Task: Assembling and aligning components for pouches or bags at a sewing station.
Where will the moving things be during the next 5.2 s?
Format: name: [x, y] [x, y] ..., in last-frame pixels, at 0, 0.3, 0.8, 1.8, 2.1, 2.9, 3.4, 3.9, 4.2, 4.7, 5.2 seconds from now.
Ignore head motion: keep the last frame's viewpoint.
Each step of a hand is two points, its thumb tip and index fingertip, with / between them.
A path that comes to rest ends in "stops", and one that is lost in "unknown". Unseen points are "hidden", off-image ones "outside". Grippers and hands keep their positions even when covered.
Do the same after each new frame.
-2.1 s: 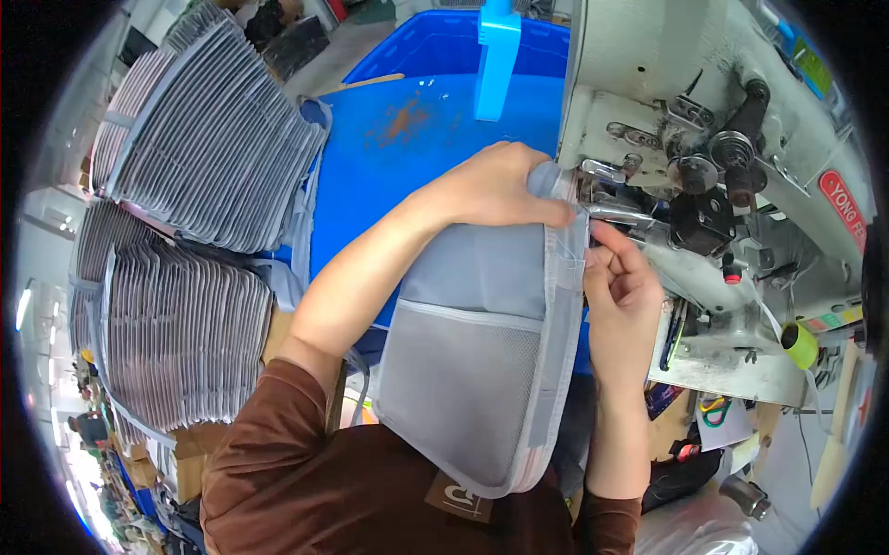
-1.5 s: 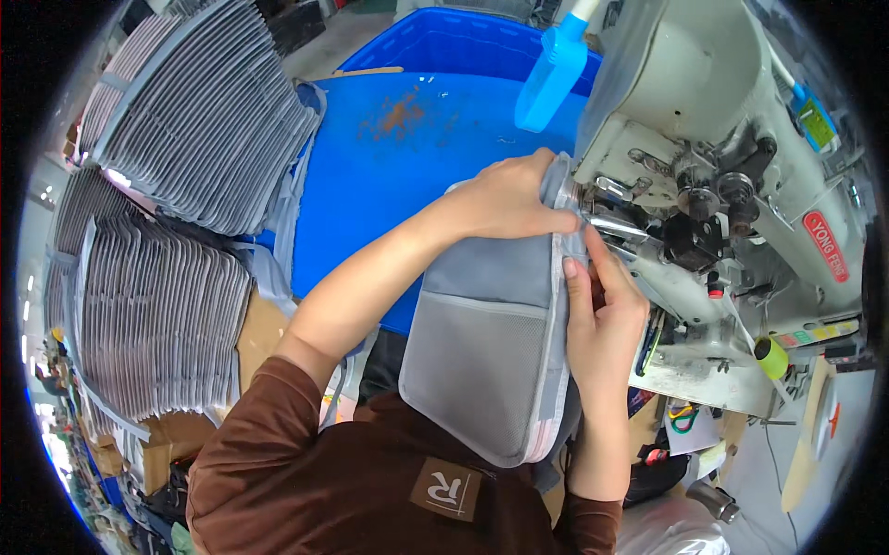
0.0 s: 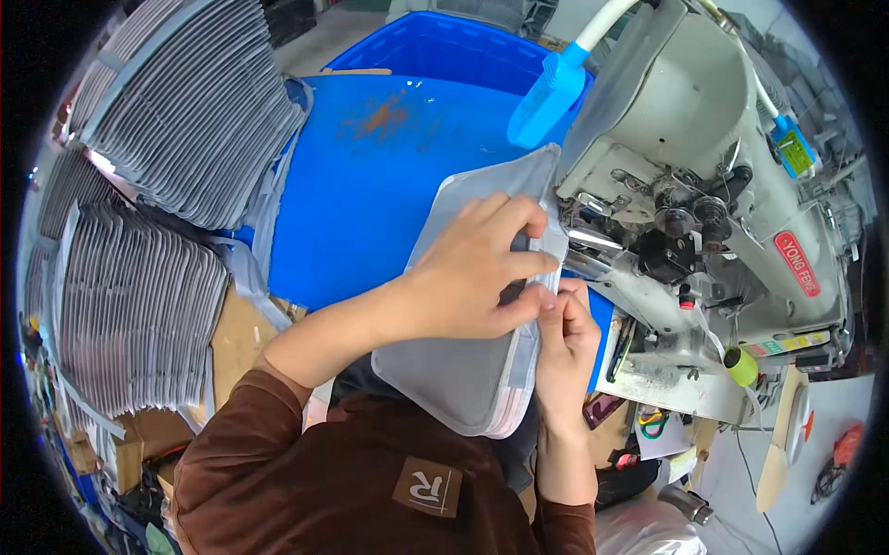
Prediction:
gray mesh-pocket pouch with pink zipper edge: [472, 308] [474, 291] [481, 221] [506, 143] [439, 22] hidden hidden hidden hidden hidden hidden
pink zipper strip loop: hidden hidden hidden hidden hidden outside outside outside hidden outside [531, 414]
left hand: [531, 295]/[557, 265] [531, 289]/[557, 247] [541, 256]/[537, 181] [513, 168]/[506, 137] [468, 40]/[459, 0] unknown
right hand: [541, 295]/[536, 317] [550, 283]/[535, 301] [578, 281]/[557, 273] [539, 309]/[544, 326] [523, 304]/[532, 314] outside outside unknown

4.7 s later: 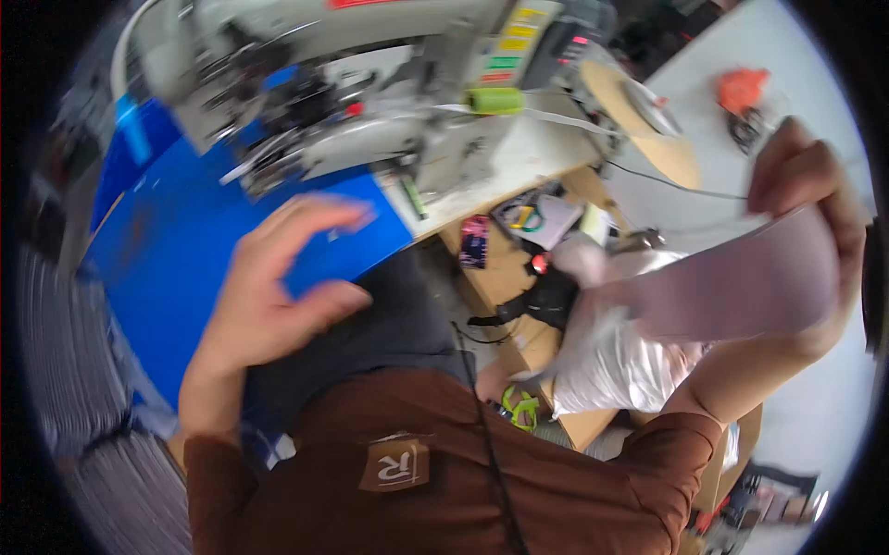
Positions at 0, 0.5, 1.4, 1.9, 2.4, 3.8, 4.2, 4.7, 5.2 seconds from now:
pink zipper strip loop: [694, 294] [253, 288] [213, 265] [234, 280] [250, 277] [225, 305] [315, 327] hidden hidden
gray mesh-pocket fabric panel: hidden hidden hidden hidden hidden hidden [235, 327] [229, 353] [233, 354]
white binding tape: [451, 108] [451, 108] [451, 108] [431, 111] [439, 111] stops
left hand: [364, 306]/[356, 214] [171, 292]/[160, 263] [127, 267]/[112, 262] [258, 182]/[252, 182] [245, 240]/[238, 234] unknown
right hand: [787, 249]/[783, 199] [354, 282]/[331, 251] [369, 206]/[380, 209] [430, 109]/[431, 100] [312, 247]/[308, 212] [265, 231]/[265, 235] [252, 242]/[242, 222] [248, 268]/[233, 254] [248, 261]/[234, 246]

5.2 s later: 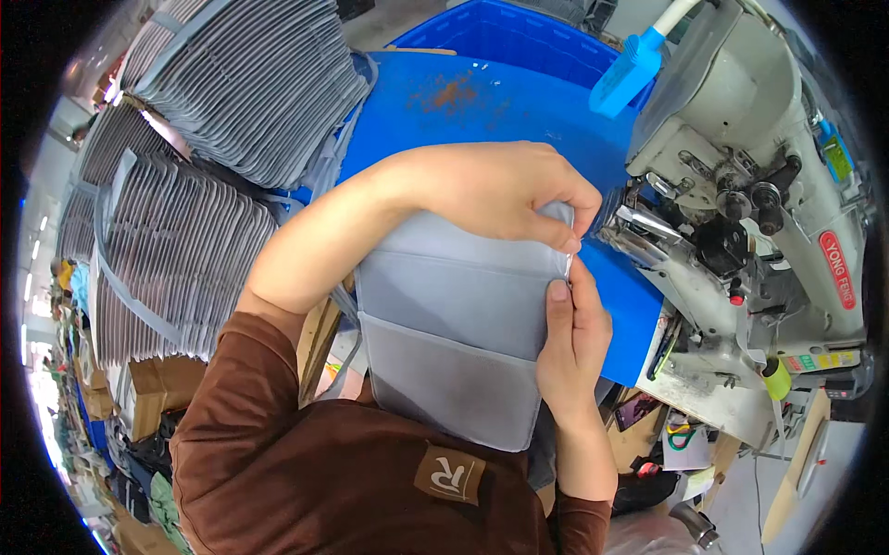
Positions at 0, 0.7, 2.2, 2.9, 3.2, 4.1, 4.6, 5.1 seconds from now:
pink zipper strip loop: hidden hidden hidden [521, 345] [517, 341] [555, 351] [547, 313] [565, 293]
gray mesh-pocket fabric panel: [458, 319] [453, 307] [527, 219] [556, 213] [551, 214] [532, 214] [537, 184] [576, 195]
left hand: [570, 250]/[561, 237] [569, 240]/[566, 233] [556, 321]/[603, 268] [537, 290]/[588, 272] [532, 292]/[587, 275] [549, 317]/[591, 292] [553, 273]/[592, 256] [566, 247]/[598, 235]
right hand: [557, 282]/[555, 250] [558, 285]/[552, 263] [621, 235]/[601, 245] [571, 294]/[577, 274] [563, 305]/[578, 274] [579, 310]/[589, 279] [582, 266]/[592, 233] [585, 260]/[598, 225]

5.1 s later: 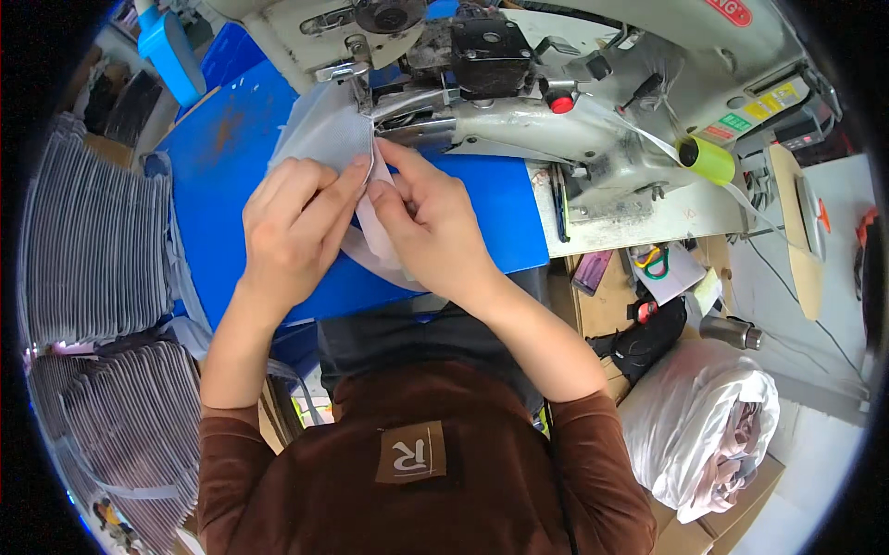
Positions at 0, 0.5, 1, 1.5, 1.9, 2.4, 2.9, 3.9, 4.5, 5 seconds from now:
pink zipper strip loop: [378, 239] [406, 236] [406, 213] [255, 144] [257, 135] [417, 261] [372, 214] [402, 209] hidden hidden
gray mesh-pocket fabric panel: [320, 146] [280, 148] [281, 150] [309, 230] [306, 216] [254, 200] [320, 131] [274, 150] [330, 254] [335, 244]
left hand: [351, 196]/[362, 163] [369, 181]/[387, 144] [315, 186]/[356, 130] [420, 201]/[412, 177] [399, 288]/[396, 231] [363, 253]/[383, 204] [319, 195]/[358, 154] [340, 176]/[374, 132] [407, 211]/[406, 170] [442, 396]/[414, 344]
right hand: [377, 192]/[371, 148] [394, 173]/[392, 152] [397, 162]/[401, 160] [391, 176]/[394, 141] [407, 181]/[394, 141] [410, 203]/[398, 176] [375, 199]/[376, 180] [390, 165]/[392, 155] [394, 179]/[398, 144] [375, 177]/[369, 158]

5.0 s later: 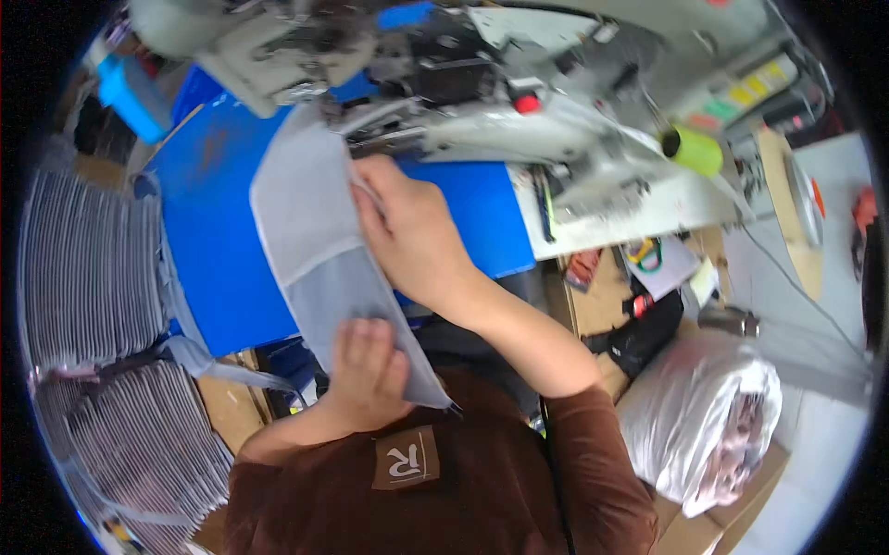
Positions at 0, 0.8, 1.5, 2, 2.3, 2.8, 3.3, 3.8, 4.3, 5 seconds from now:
pink zipper strip loop: hidden hidden hidden [398, 243] [387, 233] [377, 211] hidden hidden hidden [366, 173]
gray mesh-pocket fabric panel: [326, 257] [282, 282] [264, 225] [269, 182] [270, 157] [283, 146] [291, 226] [294, 237] [305, 219] [300, 210]
left hand: [438, 404]/[408, 354] [373, 396]/[379, 350] [370, 316]/[374, 256] [346, 234]/[364, 183] [335, 213]/[365, 163] [301, 194]/[342, 136] [390, 218]/[376, 184] [419, 203]/[398, 173] [420, 297]/[407, 230] [330, 283]/[310, 237]
right hand: [364, 189]/[358, 170] [391, 223]/[364, 180] [415, 205]/[390, 165] [410, 213]/[387, 167] [404, 201]/[379, 162] [394, 173]/[397, 169] [388, 158]/[402, 175] [397, 189]/[392, 168] [418, 227]/[416, 211] [378, 269]/[377, 229]

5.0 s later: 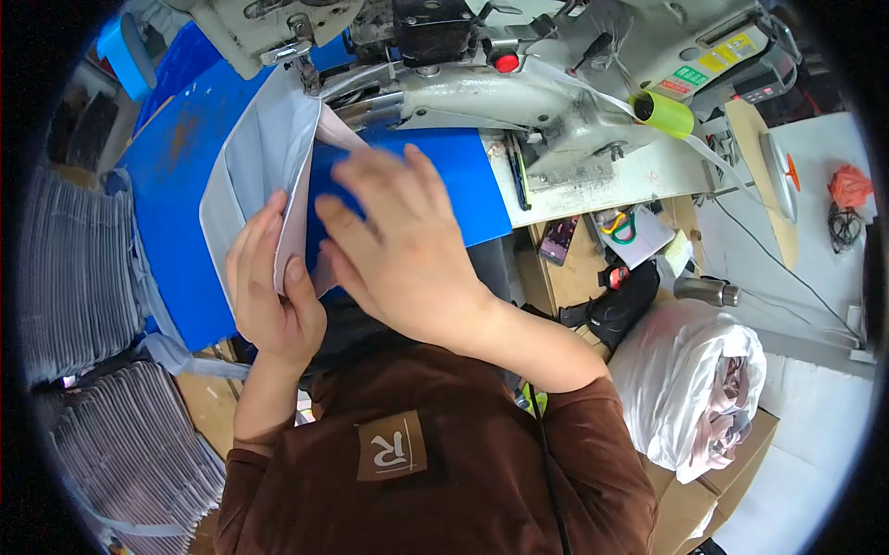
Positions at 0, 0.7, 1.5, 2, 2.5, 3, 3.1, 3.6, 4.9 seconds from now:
pink zipper strip loop: [326, 139] hidden hidden [343, 180] [338, 171] [324, 169] [324, 171] [300, 155] hidden
gray mesh-pocket fabric panel: [261, 180] [243, 222] [227, 160] [238, 154] [229, 152] [230, 164] [230, 164] [269, 206] [301, 237]
left hand: [294, 254]/[272, 208] [339, 238]/[334, 180] [311, 203]/[331, 149] [310, 197]/[325, 137] [282, 182]/[308, 119] [279, 174]/[311, 119] [286, 176]/[312, 119] [257, 151]/[294, 101] [348, 175]/[332, 126]
right hand: [343, 237]/[340, 195] [368, 176]/[351, 151] [343, 166]/[340, 153] [350, 165]/[357, 148] [344, 161]/[351, 151] [338, 143]/[343, 142] [338, 141]/[343, 143] [314, 124]/[328, 129] [346, 126]/[341, 125]

